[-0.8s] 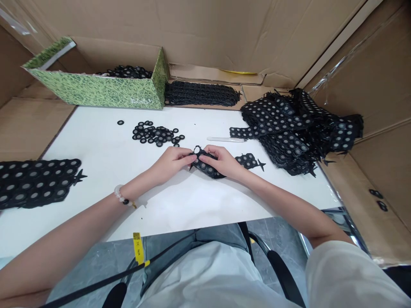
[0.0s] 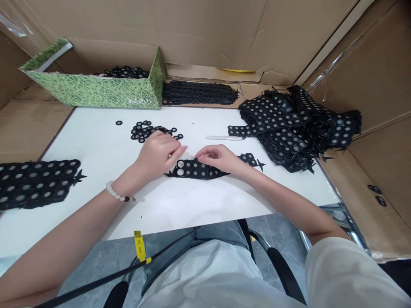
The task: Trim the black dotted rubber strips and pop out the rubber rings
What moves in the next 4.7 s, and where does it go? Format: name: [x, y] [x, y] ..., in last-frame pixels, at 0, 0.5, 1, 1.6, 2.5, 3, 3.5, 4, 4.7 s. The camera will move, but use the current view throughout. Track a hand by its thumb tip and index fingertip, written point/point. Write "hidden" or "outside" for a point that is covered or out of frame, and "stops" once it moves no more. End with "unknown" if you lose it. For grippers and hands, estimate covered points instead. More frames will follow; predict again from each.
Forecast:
black dotted rubber strip: [213, 169] [214, 169] [213, 171] [209, 168] [212, 168] [213, 167] [213, 173] [210, 173] [207, 176]
left hand: [183, 146]/[174, 158] [198, 165]/[181, 167] [195, 164]/[181, 171] [192, 150]/[176, 161] [195, 158]/[181, 162] [151, 120]/[158, 122] [196, 159]/[184, 161] [195, 157]/[184, 167] [195, 161]/[191, 174]
right hand: [198, 161]/[197, 162] [197, 157]/[199, 159] [195, 168]/[199, 170] [193, 158]/[204, 164] [197, 160]/[198, 159] [197, 157]/[204, 161] [198, 162]/[199, 166] [195, 164]/[202, 168] [194, 166]/[190, 173]

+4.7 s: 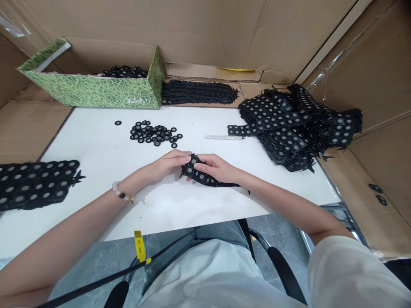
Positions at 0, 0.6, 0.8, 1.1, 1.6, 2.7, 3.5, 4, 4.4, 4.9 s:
left hand: [195, 161]/[190, 174] [189, 147]/[189, 153] [189, 153]/[188, 155] [194, 159]/[191, 159] [195, 158]/[181, 162] [186, 146]/[180, 163] [181, 142]/[173, 151] [195, 155]/[184, 165] [195, 156]/[185, 164] [190, 153]/[182, 164]
right hand: [193, 166]/[189, 173] [193, 166]/[198, 170] [195, 164]/[200, 169] [196, 160]/[199, 164] [195, 158]/[203, 159] [199, 156]/[201, 157] [198, 151]/[202, 152] [198, 155]/[198, 154] [195, 165]/[197, 156] [189, 163]/[193, 154]

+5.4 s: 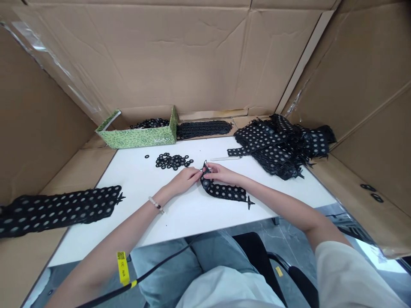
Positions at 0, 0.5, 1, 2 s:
black dotted rubber strip: [217, 190] [220, 188] [222, 189] [220, 176]
left hand: [202, 172]/[196, 181] [201, 173]/[195, 181] [201, 175]/[196, 183] [174, 159]/[177, 166]
right hand: [202, 177]/[204, 172] [204, 178]/[202, 174] [204, 177]/[209, 175] [209, 167]/[213, 168]

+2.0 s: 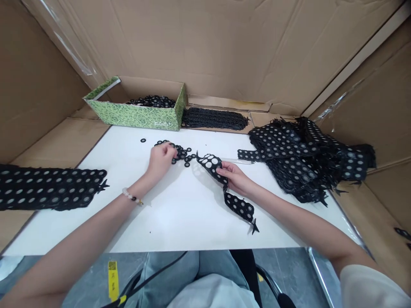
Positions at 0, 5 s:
black dotted rubber strip: [225, 184] [220, 194]
left hand: [173, 151]/[175, 159] [204, 180]/[196, 186]
right hand: [214, 171]/[218, 171] [246, 300]/[238, 299]

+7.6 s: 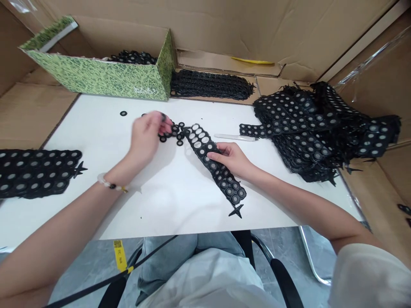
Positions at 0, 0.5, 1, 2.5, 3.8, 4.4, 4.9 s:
black dotted rubber strip: [217, 169] [219, 176] [220, 180] [221, 186] [219, 177] [215, 173] [219, 176]
left hand: [158, 112]/[170, 126] [203, 160]/[190, 160] [204, 165]/[189, 169] [207, 171]/[192, 178] [207, 166]/[188, 167] [159, 110]/[164, 123] [206, 168]/[190, 166]
right hand: [206, 156]/[210, 159] [204, 164]/[200, 164] [201, 171]/[212, 175] [200, 174]/[207, 180] [203, 162]/[203, 166] [204, 161]/[208, 164] [202, 161]/[205, 164]

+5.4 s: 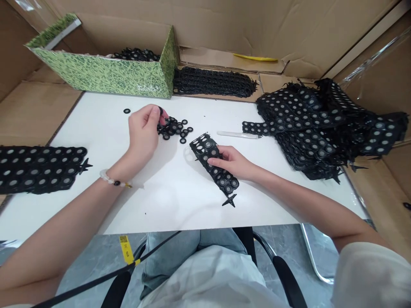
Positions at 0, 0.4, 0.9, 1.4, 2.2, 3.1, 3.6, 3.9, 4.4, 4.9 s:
black dotted rubber strip: [215, 166] [218, 173] [218, 177] [218, 178] [217, 177] [215, 165] [213, 170] [212, 165] [214, 167] [210, 162]
left hand: [162, 111]/[169, 122] [204, 153]/[195, 155] [210, 159]/[196, 167] [210, 160]/[197, 166] [204, 155]/[194, 167] [177, 121]/[177, 130] [210, 159]/[194, 168] [168, 116]/[175, 136] [198, 148]/[189, 151] [166, 114]/[171, 136]
right hand: [206, 161]/[209, 163] [204, 169]/[210, 168] [206, 176]/[206, 175] [208, 178]/[209, 177] [210, 165]/[205, 176] [210, 157]/[206, 159] [204, 174]/[203, 172] [206, 165]/[206, 162] [205, 165]/[203, 160] [205, 163]/[208, 164]

